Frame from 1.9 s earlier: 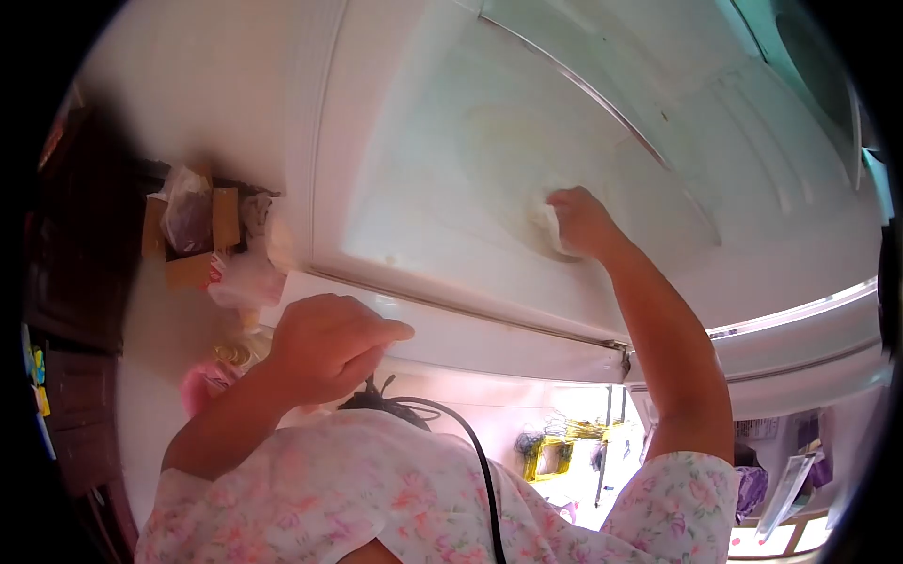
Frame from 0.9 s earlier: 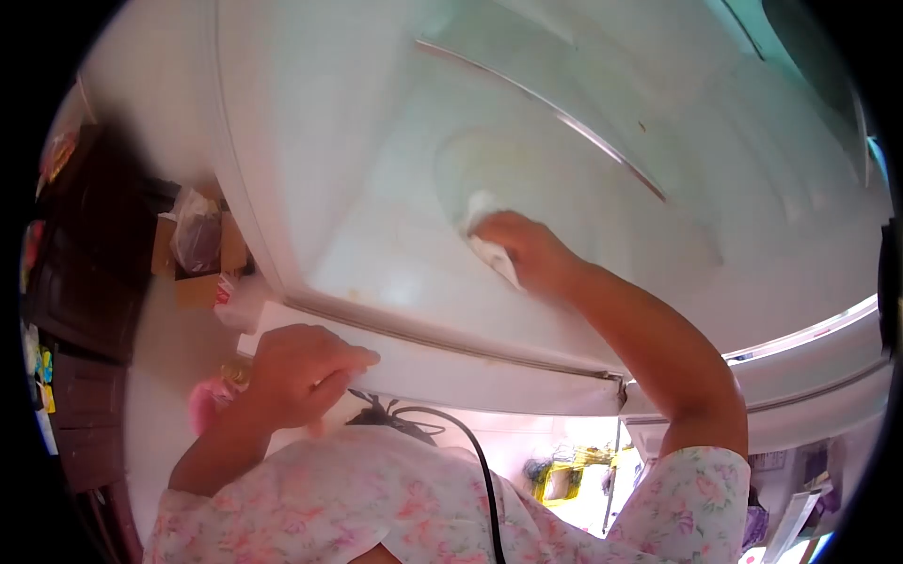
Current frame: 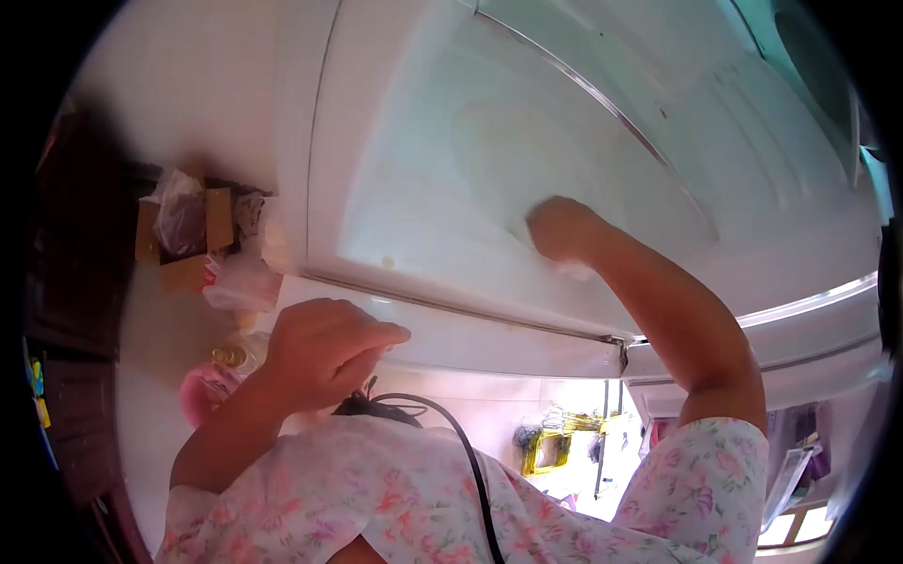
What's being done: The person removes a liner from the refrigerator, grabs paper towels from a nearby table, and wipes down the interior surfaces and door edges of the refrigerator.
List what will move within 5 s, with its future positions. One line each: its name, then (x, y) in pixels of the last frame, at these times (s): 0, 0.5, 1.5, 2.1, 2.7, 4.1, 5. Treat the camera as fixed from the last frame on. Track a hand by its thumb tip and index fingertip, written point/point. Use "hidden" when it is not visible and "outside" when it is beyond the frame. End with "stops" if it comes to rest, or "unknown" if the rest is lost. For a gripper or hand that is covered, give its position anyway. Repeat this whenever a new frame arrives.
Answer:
crumpled white paper towel: (567, 265) (566, 227) (445, 53) (530, 234) (543, 280) (564, 172) (575, 195)
left hand: (376, 340)/(396, 334) (371, 342)/(391, 337) (343, 331)/(368, 315) (326, 328)/(337, 322) (224, 363)/(227, 345) (366, 303)/(384, 287) (367, 309)/(385, 291)
right hand: (555, 238)/(555, 238) (566, 220)/(573, 220) (453, 68)/(449, 62) (544, 246)/(530, 216) (544, 313)/(541, 281) (580, 151)/(584, 149) (592, 157)/(596, 156)

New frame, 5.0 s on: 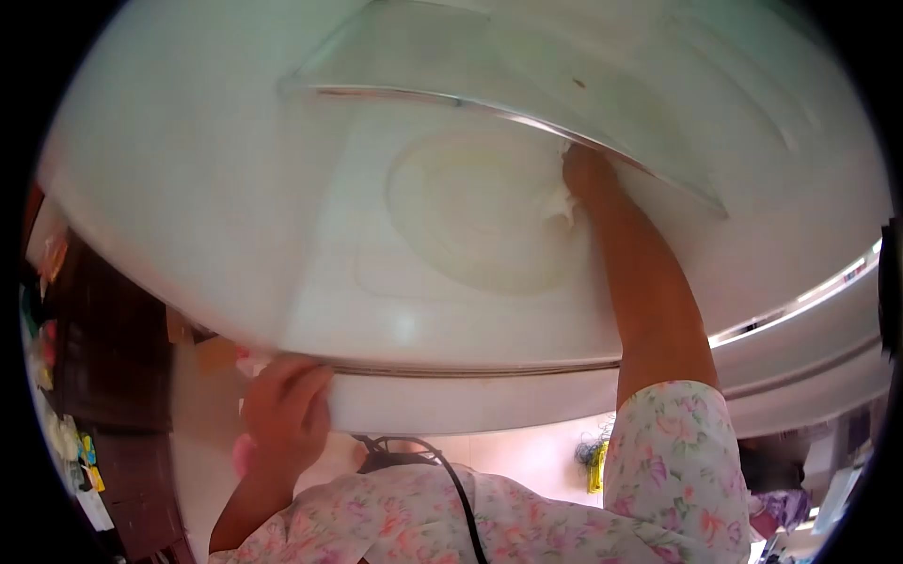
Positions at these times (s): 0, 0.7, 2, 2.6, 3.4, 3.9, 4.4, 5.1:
crumpled white paper towel: (563, 202) (576, 252) (574, 151) (549, 104) (575, 123) (510, 142) (430, 86) (402, 107)
left hand: (317, 388)/(324, 372) (313, 393)/(317, 380) (322, 401)/(335, 383) (313, 402)/(320, 383) (314, 387)/(320, 369) (320, 395)/(330, 377) (337, 393)/(347, 374) (317, 394)/(320, 374)
right hand: (569, 155)/(574, 152) (596, 222)/(599, 220) (581, 116)/(591, 108) (567, 122)/(557, 99) (573, 123)/(578, 123) (516, 89)/(522, 83) (432, 103)/(425, 88) (408, 105)/(411, 98)

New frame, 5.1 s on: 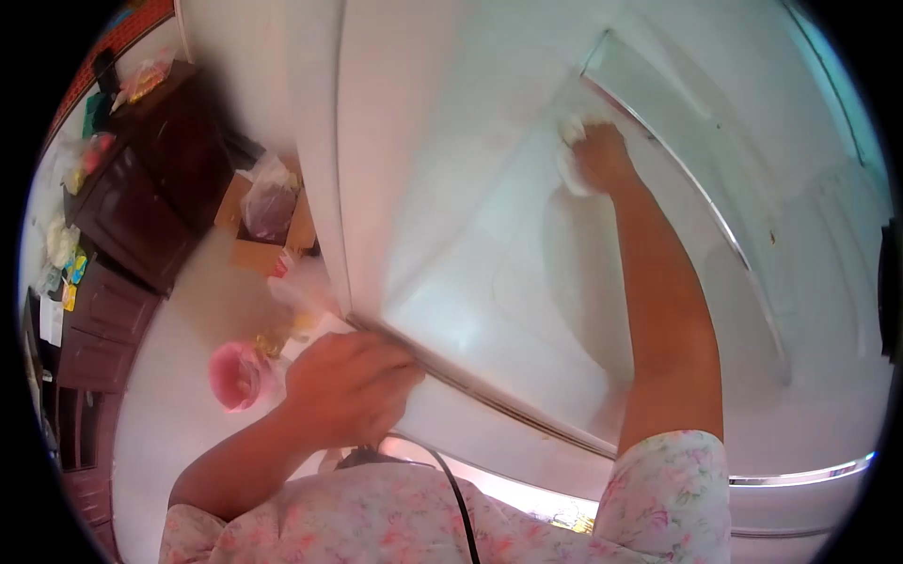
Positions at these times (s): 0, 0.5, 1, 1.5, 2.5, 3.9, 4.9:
crumpled white paper towel: (570, 148) (558, 121) (500, 216) (529, 169) (684, 274) (685, 288) (655, 363)
left hand: (391, 380)/(414, 365) (390, 382)/(413, 372) (391, 387)/(418, 381) (390, 376)/(412, 374) (377, 388)/(397, 379) (380, 393)/(401, 384) (378, 397)/(397, 397)
right hand: (578, 150)/(581, 145) (558, 125)/(558, 119) (520, 229)/(499, 203) (535, 185)/(523, 166) (689, 278)/(693, 279) (687, 282)/(693, 274) (653, 363)/(661, 351)

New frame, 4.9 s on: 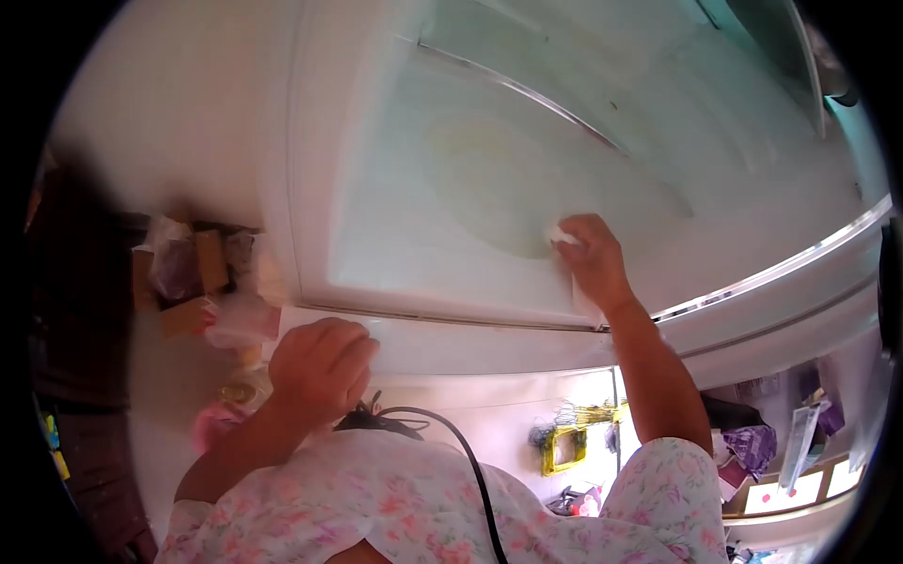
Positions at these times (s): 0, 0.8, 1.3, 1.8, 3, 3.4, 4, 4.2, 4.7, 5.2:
crumpled white paper towel: (563, 235) (439, 142) (458, 205) (530, 212) (546, 224) (516, 192) (602, 288) (580, 302) (352, 278) (578, 327)
left hand: (355, 354)/(370, 344) (358, 344)/(376, 334) (356, 346)/(372, 331) (354, 348)/(370, 339) (353, 346)/(369, 336) (346, 355)/(364, 345) (349, 368)/(371, 360) (351, 373)/(372, 367) (350, 375)/(325, 312) (580, 316)/(592, 270)
right hand: (562, 236)/(564, 225) (445, 148)/(437, 134) (475, 213)/(452, 192) (545, 213)/(541, 209) (551, 227)/(545, 221) (530, 178)/(519, 170) (611, 286)/(613, 266) (594, 298)/(597, 276) (363, 304)/(362, 272) (564, 408)/(556, 400)

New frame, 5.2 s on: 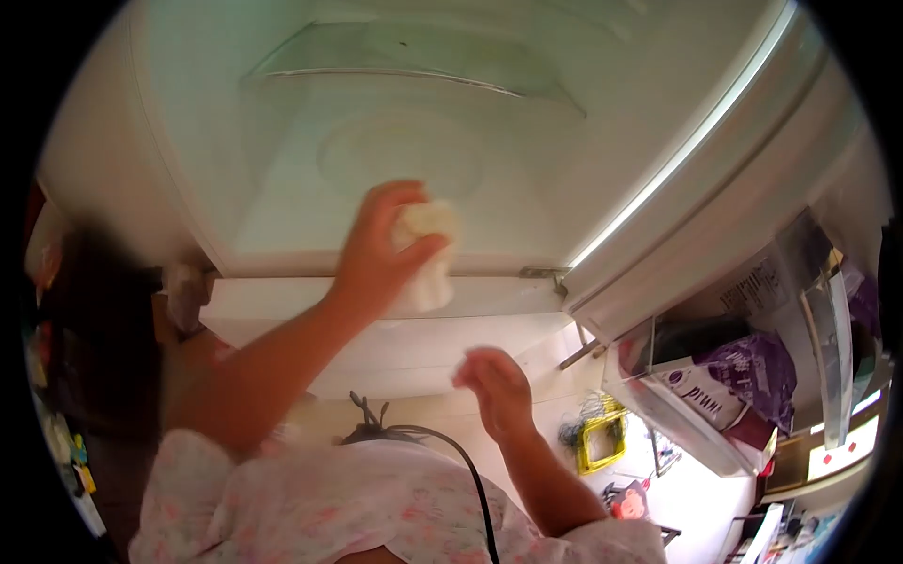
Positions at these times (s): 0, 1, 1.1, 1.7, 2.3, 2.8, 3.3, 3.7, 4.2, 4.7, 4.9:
crumpled white paper towel: (427, 247) (595, 148) (589, 193) (557, 258) (552, 294) (221, 291) (407, 287) (522, 299) (203, 310) (306, 270) (374, 270)
left hand: (428, 236)/(420, 185) (601, 155)/(587, 132) (589, 190)/(581, 169) (560, 245)/(558, 234) (533, 304)/(539, 294) (222, 290)/(216, 269) (399, 294)/(400, 277) (501, 313)/(513, 301) (199, 311)/(191, 288) (300, 272)/(292, 262) (369, 271)/(367, 263)
right hand: (478, 358)/(469, 350) (578, 435)/(575, 431) (574, 442)/(570, 438) (561, 431)/(556, 427) (530, 420)/(523, 417) (531, 415)/(524, 414) (532, 416)/(526, 414) (518, 407)/(512, 404) (513, 399)/(507, 399) (521, 411)/(515, 410) (524, 408)/(519, 406)

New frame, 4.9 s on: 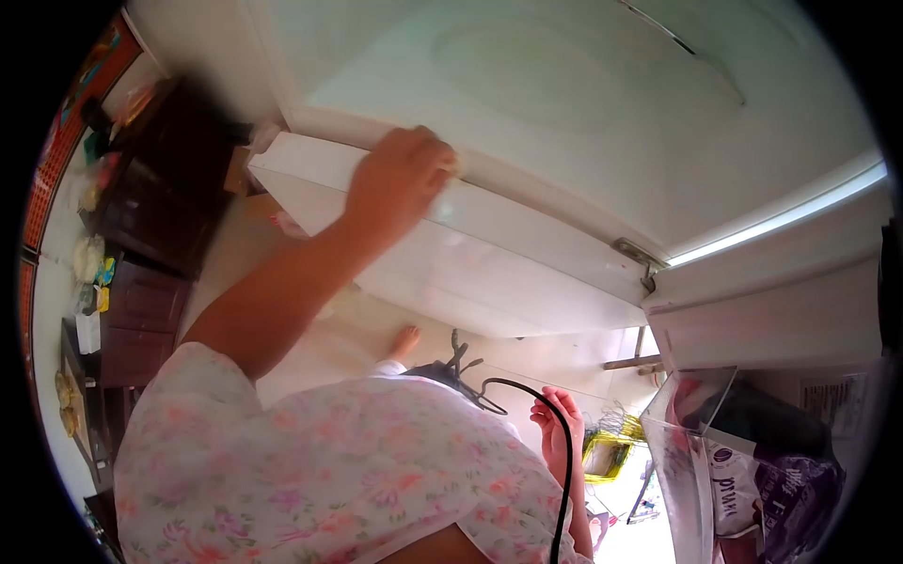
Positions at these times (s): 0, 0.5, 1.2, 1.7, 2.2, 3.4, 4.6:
crumpled white paper towel: (451, 168) (424, 159) (389, 149) (376, 168) (647, 286) (715, 269) (534, 254)
left hand: (446, 167)/(445, 156) (642, 273)/(659, 271) (378, 141)/(375, 133) (367, 165)/(366, 156) (634, 286)/(637, 274) (714, 248)/(731, 241) (517, 236)/(526, 218)
right hand: (551, 393)/(546, 388) (554, 420)/(550, 414) (542, 391)/(535, 385) (554, 407)/(547, 402) (553, 431)/(548, 426) (565, 445)/(561, 438) (551, 406)/(547, 402)

